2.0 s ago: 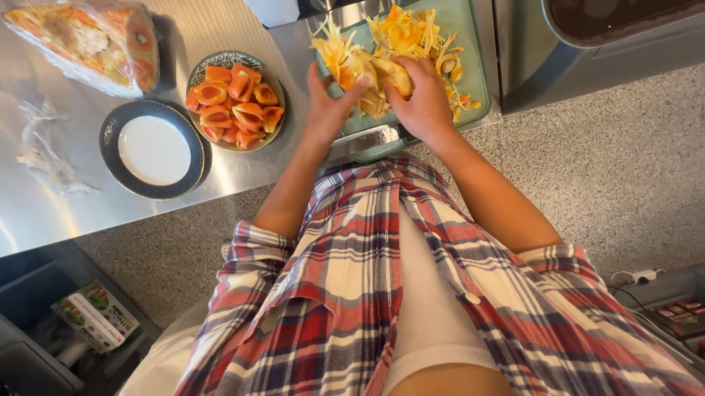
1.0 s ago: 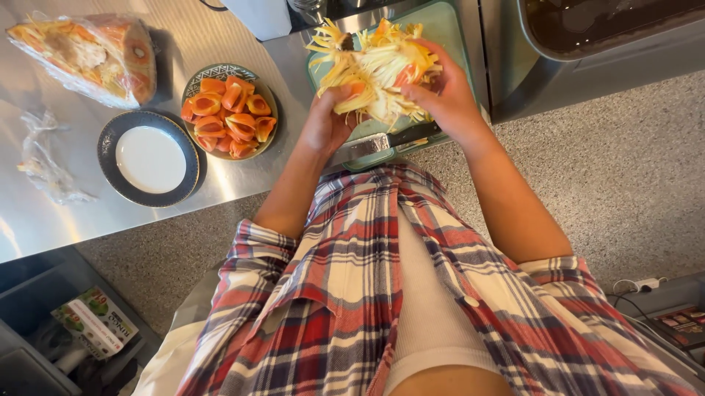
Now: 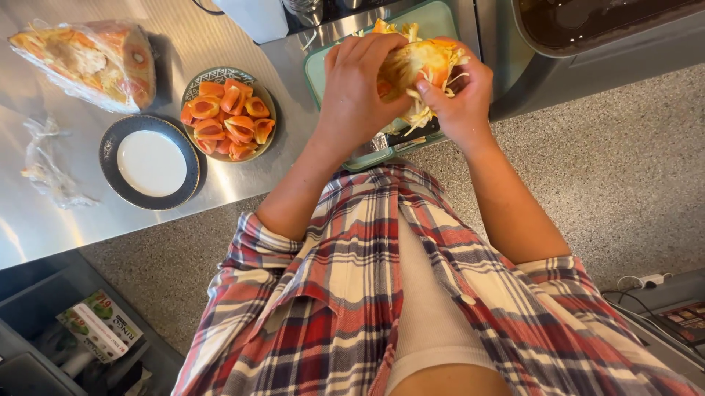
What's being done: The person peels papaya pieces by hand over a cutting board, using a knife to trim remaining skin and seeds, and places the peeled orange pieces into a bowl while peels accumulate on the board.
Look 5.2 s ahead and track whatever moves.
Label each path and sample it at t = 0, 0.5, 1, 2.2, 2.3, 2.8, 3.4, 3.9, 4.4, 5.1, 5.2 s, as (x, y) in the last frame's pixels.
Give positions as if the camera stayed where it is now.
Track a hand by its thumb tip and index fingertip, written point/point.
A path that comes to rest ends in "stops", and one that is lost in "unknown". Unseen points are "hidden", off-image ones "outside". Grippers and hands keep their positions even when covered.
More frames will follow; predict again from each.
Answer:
fibrous jackfruit chunk: (419, 75) (419, 86) (426, 87) (406, 67) (395, 63) (378, 73) (362, 80) (303, 100) (322, 102) (354, 116) (356, 116)
black-handled kitchen knife: (381, 141) (381, 141) (381, 141) (381, 141) (381, 141) (381, 141) (381, 141) (360, 141) (426, 114) (336, 121) (338, 114)
left hand: (408, 98)/(404, 42) (405, 83)/(400, 56) (411, 85)/(401, 71) (387, 104)/(384, 69) (399, 96)/(382, 52) (410, 104)/(375, 59) (348, 108)/(341, 92) (322, 128)/(278, 92) (326, 130)/(298, 114) (348, 140)/(337, 121) (348, 139)/(337, 122)
right hand: (421, 81)/(432, 46) (427, 85)/(436, 64) (439, 89)/(454, 62) (441, 55)/(441, 53) (430, 62)/(432, 56) (421, 81)/(416, 75) (415, 93)/(402, 85) (393, 151)/(384, 120) (473, 140)/(476, 123) (384, 154)/(387, 142) (384, 149)/(387, 137)

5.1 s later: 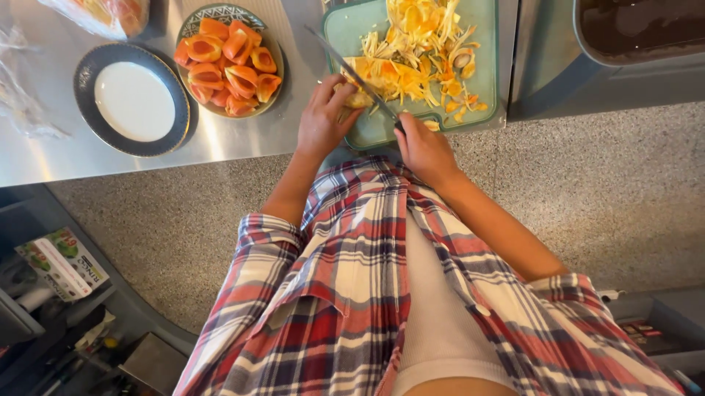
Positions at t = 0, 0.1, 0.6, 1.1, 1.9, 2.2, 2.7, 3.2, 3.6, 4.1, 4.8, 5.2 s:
fibrous jackfruit chunk: (372, 84) (374, 84) (366, 89) (369, 90) (372, 95) (373, 103) (366, 97) (372, 99) (371, 104) (383, 102) (371, 98) (372, 103)
black-handled kitchen knife: (363, 86) (367, 78) (370, 95) (375, 97) (393, 117) (396, 128) (396, 117) (395, 109) (382, 90) (374, 66) (376, 60) (375, 59)
left hand: (360, 109)/(352, 86) (360, 109)/(353, 87) (362, 113)/(357, 92) (366, 112)/(359, 91) (369, 116)/(364, 97) (372, 121)/(365, 100) (372, 116)/(364, 92) (374, 118)/(369, 99) (379, 123)/(370, 103) (388, 119)/(398, 108) (384, 113)/(342, 74) (385, 117)/(353, 91)
right hand: (396, 131)/(401, 118) (397, 126)/(402, 113) (398, 131)/(403, 120) (395, 135)/(403, 127) (402, 149)/(412, 138) (408, 164)/(417, 155) (408, 163)/(419, 156) (407, 159)/(418, 153) (396, 138)/(408, 122) (398, 128)/(406, 119) stops

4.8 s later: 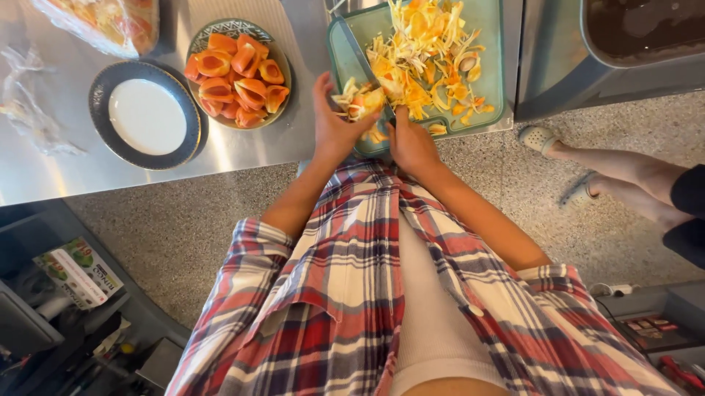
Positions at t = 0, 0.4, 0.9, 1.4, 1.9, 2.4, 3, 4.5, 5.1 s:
fibrous jackfruit chunk: (362, 101) (363, 106) (382, 124) (326, 66) (339, 82) (335, 87) (335, 85) (341, 90) (344, 94)
black-handled kitchen knife: (363, 64) (364, 63) (360, 59) (381, 53) (364, 67) (349, 77) (347, 78) (362, 86) (357, 73)
yellow-orange jackfruit core slice: (395, 81) (395, 81) (395, 81) (402, 56) (385, 70) stops
left hand: (376, 115)/(332, 79) (377, 120)/(344, 96) (379, 140)/(369, 111) (343, 87)/(309, 55) (355, 95)/(322, 67) (345, 93)/(324, 72) (346, 95)/(323, 76) (350, 102)/(330, 81) (351, 104)/(331, 85)
right hand: (389, 127)/(400, 116) (390, 129)/(401, 117) (390, 133)/(399, 113) (397, 111)/(412, 93) (388, 119)/(396, 104) (372, 124)/(378, 114) (368, 123)/(373, 112) (380, 132)/(386, 119) (375, 122)/(381, 111)

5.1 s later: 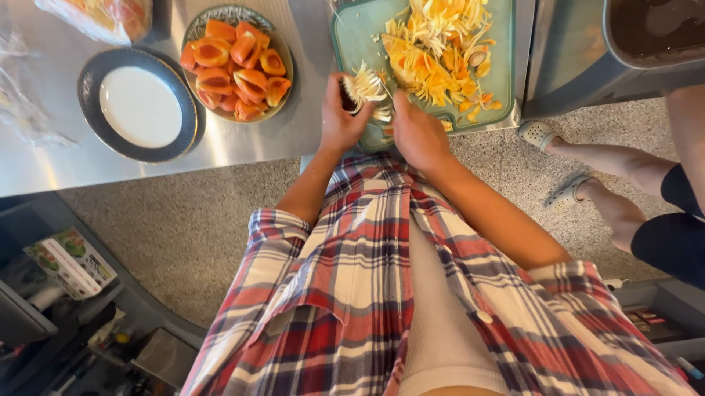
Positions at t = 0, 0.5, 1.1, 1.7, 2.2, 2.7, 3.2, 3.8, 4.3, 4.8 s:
fibrous jackfruit chunk: (365, 89) (368, 88) (364, 91) (352, 80) (332, 48) (344, 57) (406, 66) (400, 71) (415, 64) (435, 59)
black-handled kitchen knife: (381, 68) (376, 66) (379, 67) (390, 96) (390, 95) (395, 100) (343, 61) stops
orange jackfruit pod: hidden hidden hidden hidden hidden hidden (406, 82) (390, 92) (390, 75) (411, 72)
left hand: (371, 100)/(352, 79) (372, 101)/(354, 79) (373, 105)/(355, 81) (354, 92)/(340, 68) (329, 71)/(309, 33) (315, 64)/(334, 27) (372, 88)/(396, 16) (391, 72)/(391, 34) (417, 98)/(406, 32) (423, 86)/(413, 46)
right hand: (396, 118)/(401, 107) (399, 120)/(406, 109) (397, 126)/(405, 117) (402, 137)/(410, 120) (401, 132)/(409, 121) (410, 123)/(417, 101) (443, 59)/(432, 49) (433, 34)/(416, 28) (434, 34)/(423, 36) (437, 49)/(411, 54)

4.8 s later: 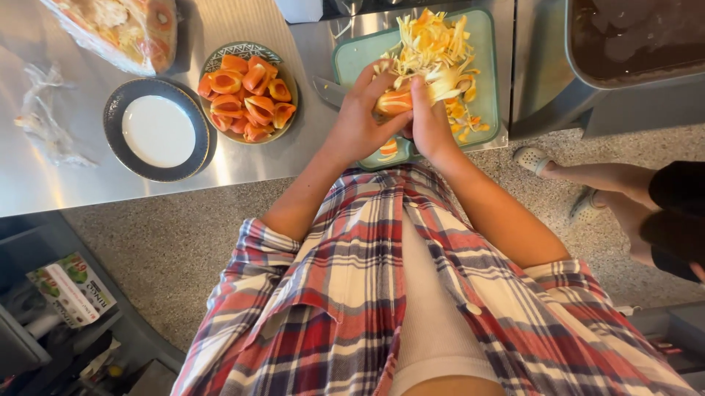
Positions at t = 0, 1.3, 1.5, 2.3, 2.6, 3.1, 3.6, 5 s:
fibrous jackfruit chunk: (416, 92) (408, 96) (400, 95) (392, 104) (395, 97) (394, 103) (392, 99) (392, 108)
orange jackfruit pod: (394, 103) (394, 94) (383, 99) (378, 111) (377, 106) (374, 98) hidden hidden
left hand: (406, 115)/(396, 81) (394, 87)/(399, 74) (404, 114)/(401, 74) (383, 111)/(403, 95) (401, 111)/(408, 66) (398, 113)/(397, 66) (391, 109)/(397, 65) (392, 111)/(403, 73)
right hand: (417, 83)/(396, 88) (420, 85)/(411, 101) (406, 93)/(422, 97) (404, 102)/(412, 112) (399, 96)/(399, 87) (403, 109)/(398, 83) (405, 96)/(393, 93) (402, 103)/(397, 105)

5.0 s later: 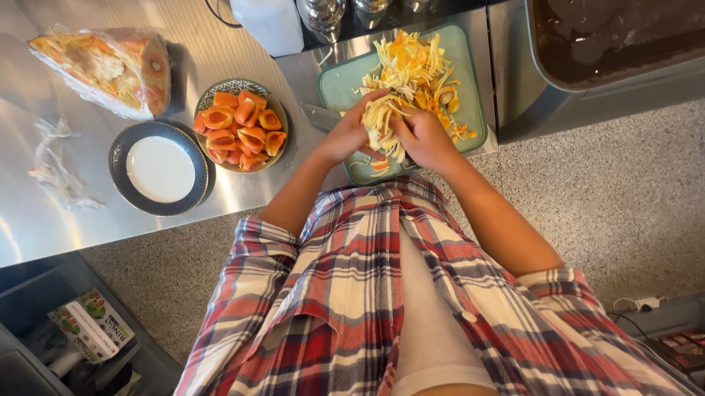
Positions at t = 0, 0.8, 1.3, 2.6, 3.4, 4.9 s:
fibrous jackfruit chunk: (384, 124) (402, 91) (407, 113) (417, 140) (434, 127) (458, 130)
orange jackfruit pod: hidden hidden hidden (383, 126) (405, 115) (365, 91)
left hand: (385, 127)/(392, 90) (405, 100)/(400, 73) (395, 113)/(394, 96) (385, 112)/(396, 129) (414, 114)/(416, 105) (380, 89)/(378, 99)
right hand: (393, 118)/(389, 120) (414, 92)/(415, 104) (418, 106)/(416, 114) (429, 131)/(422, 141) (418, 122)/(418, 106) (443, 121)/(448, 114)

